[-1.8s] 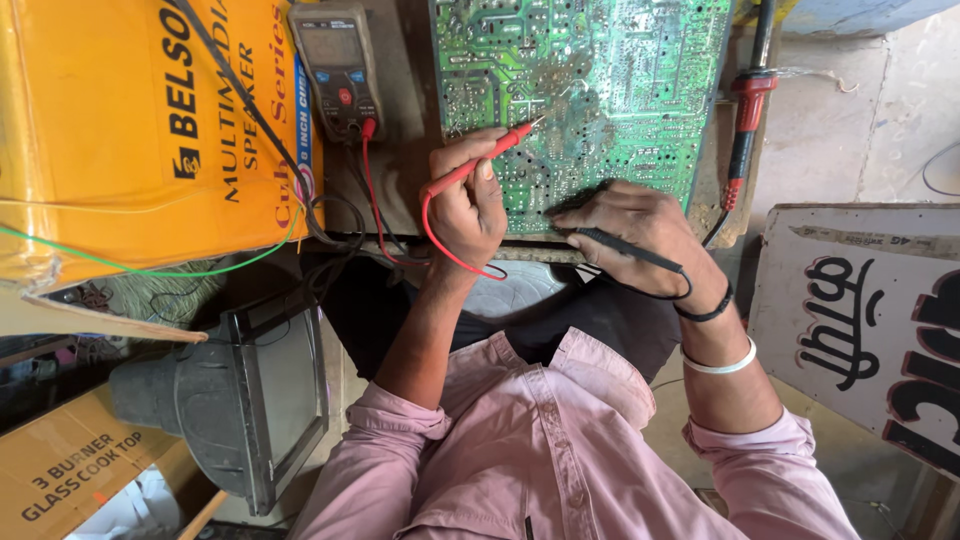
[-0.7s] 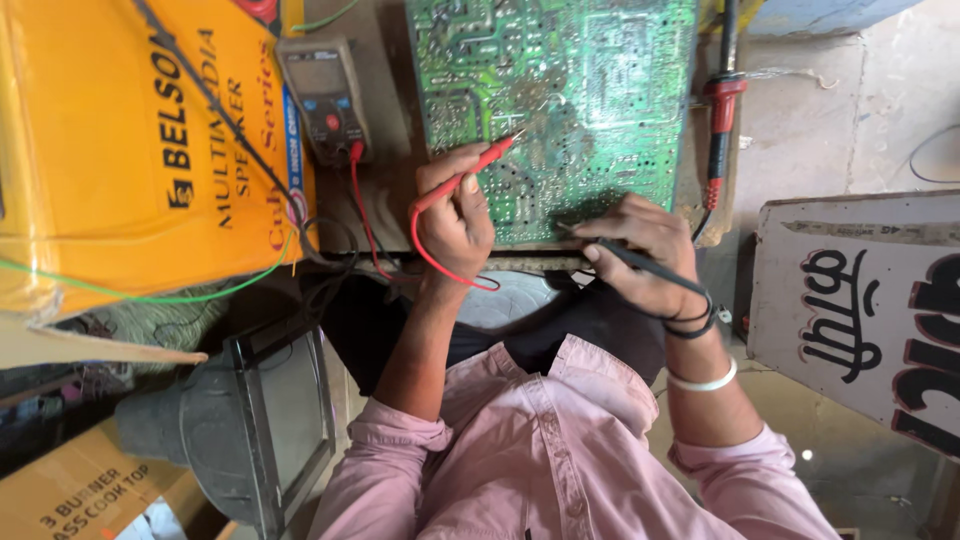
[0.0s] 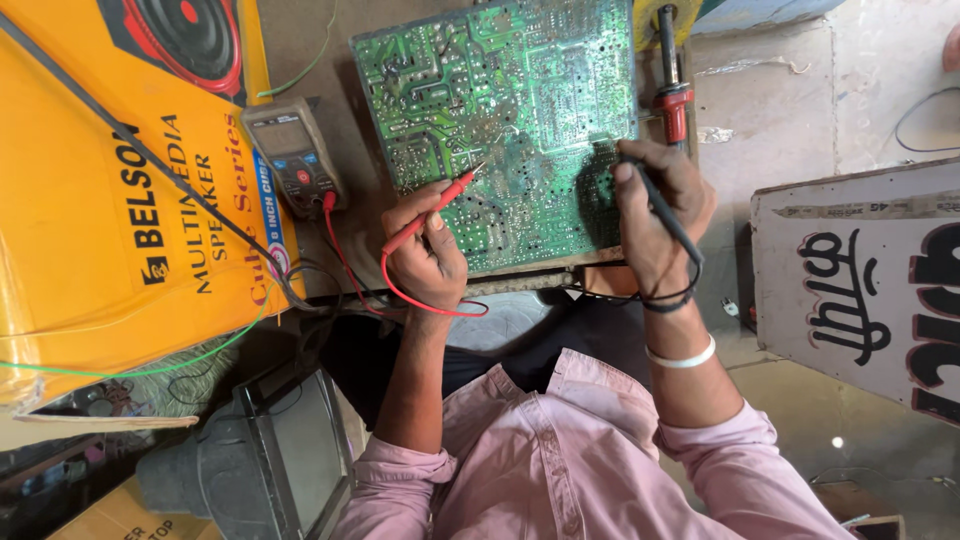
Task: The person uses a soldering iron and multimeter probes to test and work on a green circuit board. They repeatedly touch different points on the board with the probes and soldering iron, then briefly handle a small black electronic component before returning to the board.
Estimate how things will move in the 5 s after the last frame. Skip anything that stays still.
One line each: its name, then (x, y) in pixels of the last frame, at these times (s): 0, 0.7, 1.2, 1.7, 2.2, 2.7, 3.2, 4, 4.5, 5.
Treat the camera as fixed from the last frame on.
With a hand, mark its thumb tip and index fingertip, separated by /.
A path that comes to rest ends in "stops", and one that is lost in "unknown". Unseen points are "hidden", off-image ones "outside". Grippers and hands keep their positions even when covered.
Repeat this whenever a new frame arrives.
black multimeter probe: (660, 204) (631, 229) (620, 210) (596, 196) (582, 189) (576, 162) (553, 152) (551, 142) stops
right hand: (629, 167)/(629, 150) (595, 195)/(592, 191) (589, 181)/(613, 166) (570, 171)/(605, 163) (562, 179)/(581, 169) (574, 171)/(578, 151) (552, 171)/(552, 141) (550, 167)/(555, 132) (544, 170)/(539, 130) (547, 169)/(545, 132)

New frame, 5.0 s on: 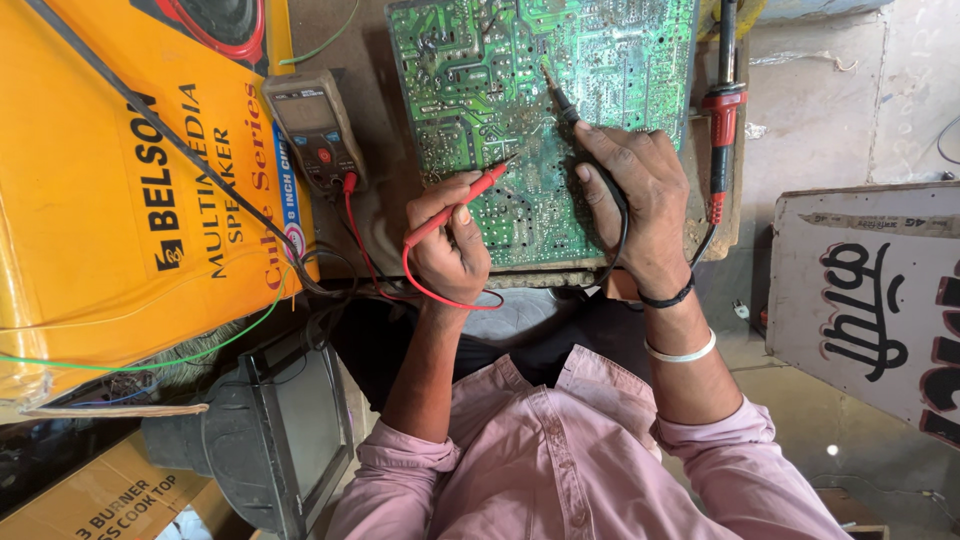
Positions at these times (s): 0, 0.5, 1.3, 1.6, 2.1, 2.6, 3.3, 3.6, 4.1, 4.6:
black multimeter probe: (585, 138) (638, 152) (645, 165) (642, 163) (643, 163) (655, 180) (648, 174) (647, 175) (643, 175) (602, 184)
right hand: (582, 167)/(584, 127) (629, 161)/(643, 137) (628, 153)/(643, 142) (624, 150)/(634, 140) (623, 148)/(632, 137) (648, 157)/(651, 152) (633, 154)/(641, 151) (632, 157)/(641, 151) (625, 158)/(642, 150) (590, 188)/(596, 161)

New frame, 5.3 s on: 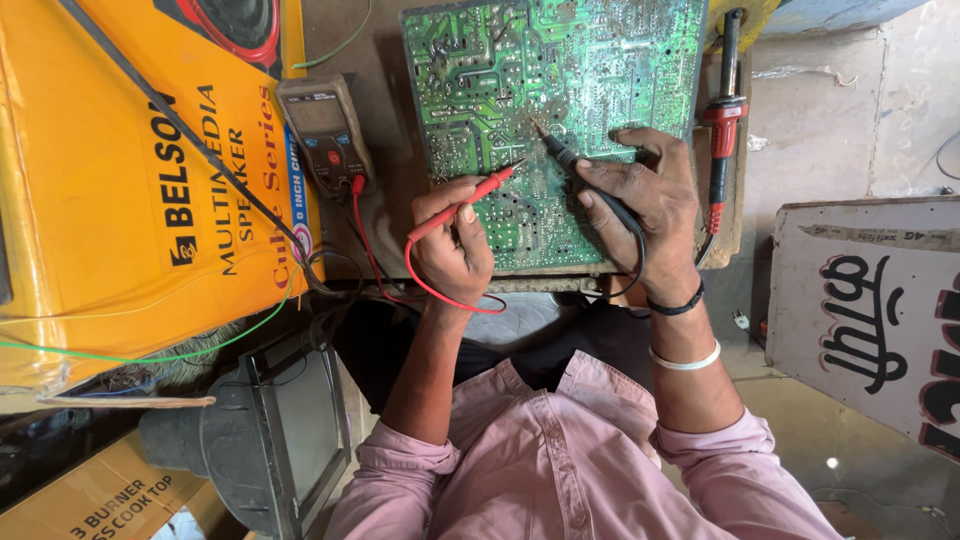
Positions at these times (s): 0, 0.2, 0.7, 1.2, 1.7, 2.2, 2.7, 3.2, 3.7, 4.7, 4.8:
black multimeter probe: (594, 183) (595, 183) (588, 164) (585, 160) (585, 159) (586, 160) (578, 179) (562, 183) (562, 181) (583, 160) (583, 161)
right hand: (577, 194)/(582, 165) (577, 193)/(582, 164) (586, 183)/(588, 158) (588, 178)/(587, 156) (590, 179)/(587, 156) (588, 178)/(586, 157) (578, 198)/(576, 178) (563, 204)/(560, 179) (564, 204)/(561, 181) (586, 181)/(582, 158) (585, 182)/(582, 158)

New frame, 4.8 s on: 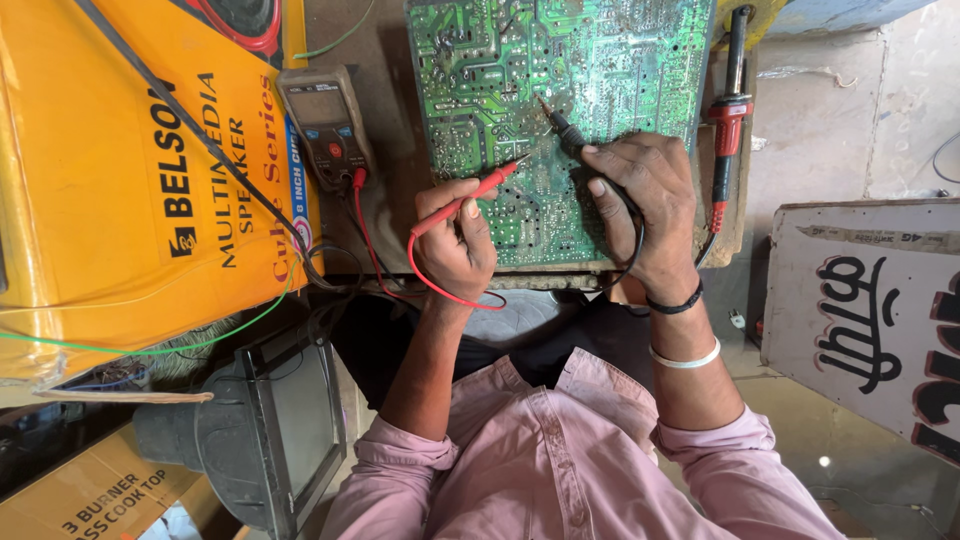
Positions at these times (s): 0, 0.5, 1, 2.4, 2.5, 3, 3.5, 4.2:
black multimeter probe: (591, 158) (587, 155) (588, 158) (598, 168) (598, 168) (592, 154) (606, 160) (708, 270)
right hand: (593, 178)/(590, 154) (592, 180)/(588, 154) (592, 180)/(589, 156) (597, 191)/(595, 165) (599, 189)/(595, 165) (596, 177)/(592, 154) (600, 177)/(611, 154) (677, 221)/(675, 209)

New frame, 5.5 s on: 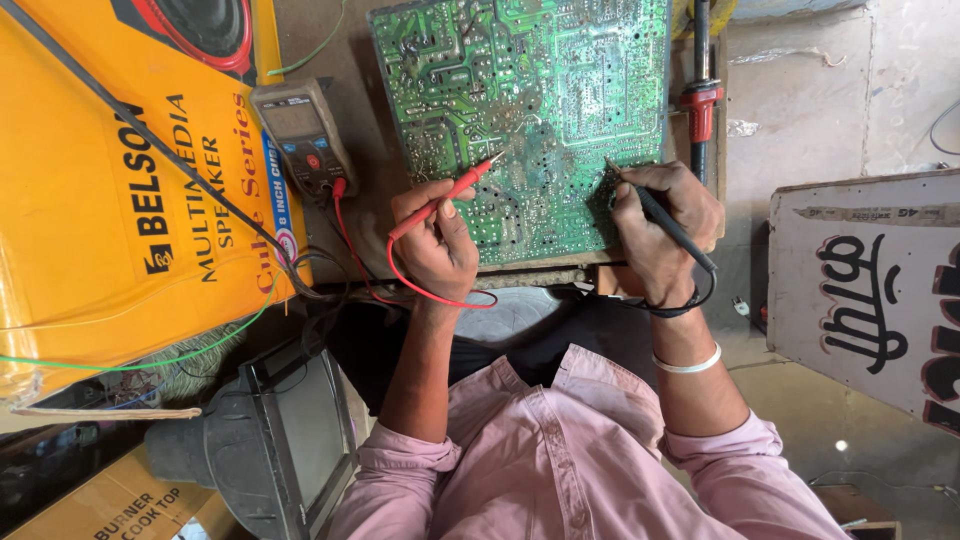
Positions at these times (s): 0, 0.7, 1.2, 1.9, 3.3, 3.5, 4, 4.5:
red multimeter probe: (444, 198) (443, 196) (443, 197) (424, 195) (443, 310) (497, 332) (454, 311) (475, 348)
black multimeter probe: (660, 216) (663, 219) (658, 213) (646, 258) hidden hidden (484, 365) (493, 383)
small black remote control: hidden hidden hidden hidden (560, 293) (538, 394) (554, 357) (552, 362)
left hand: (449, 199)/(440, 182) (450, 199)/(442, 182) (448, 198)/(442, 181) (428, 216)/(421, 196) (456, 342)/(466, 340) (514, 358)/(522, 340) (475, 340)/(471, 329) (499, 373)/(494, 365)
right hand: (628, 183)/(636, 175) (630, 184)/(636, 178) (626, 180)/(634, 175) (603, 253)/(605, 239) (562, 332)/(567, 303) (536, 359)/(515, 371) (554, 298)/(530, 319) (547, 313)/(527, 318)

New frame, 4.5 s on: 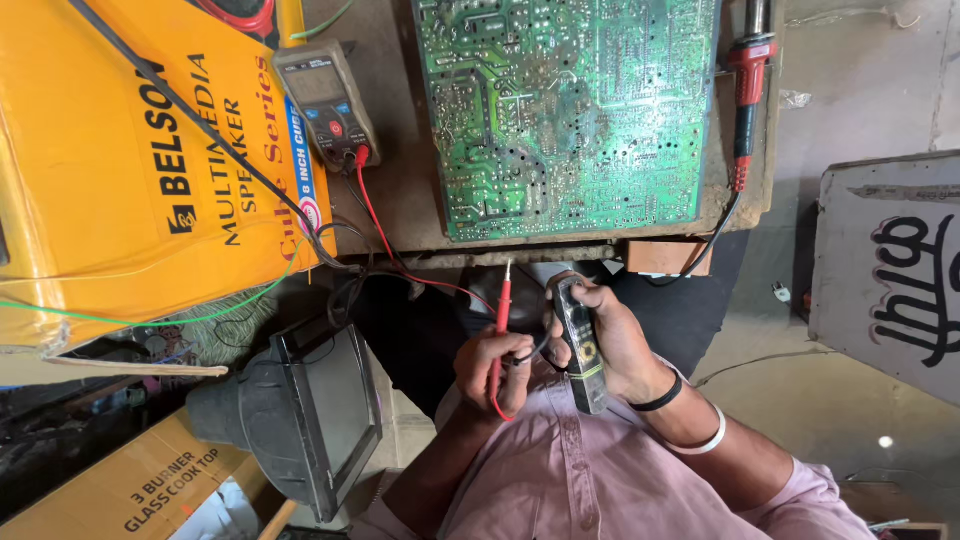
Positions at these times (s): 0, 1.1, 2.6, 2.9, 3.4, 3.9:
red multimeter probe: (501, 322) (516, 337) (455, 325) (481, 345) (552, 295) (514, 337)
black multimeter probe: (518, 359) (534, 370) hidden hidden hidden hidden
small black remote control: (579, 342) (577, 332) (484, 346) (529, 379) (361, 297) (423, 279)
left hand: (524, 349)/(520, 341) (569, 374)/(557, 353) (490, 396)/(484, 328) (513, 430)/(512, 338) (385, 310)/(374, 278) (433, 299)/(436, 284)
right hand: (576, 291)/(555, 297) (568, 301)/(558, 291) (480, 338)/(458, 298) (492, 334)/(476, 292) (528, 292)/(519, 290) (468, 343)/(487, 316)

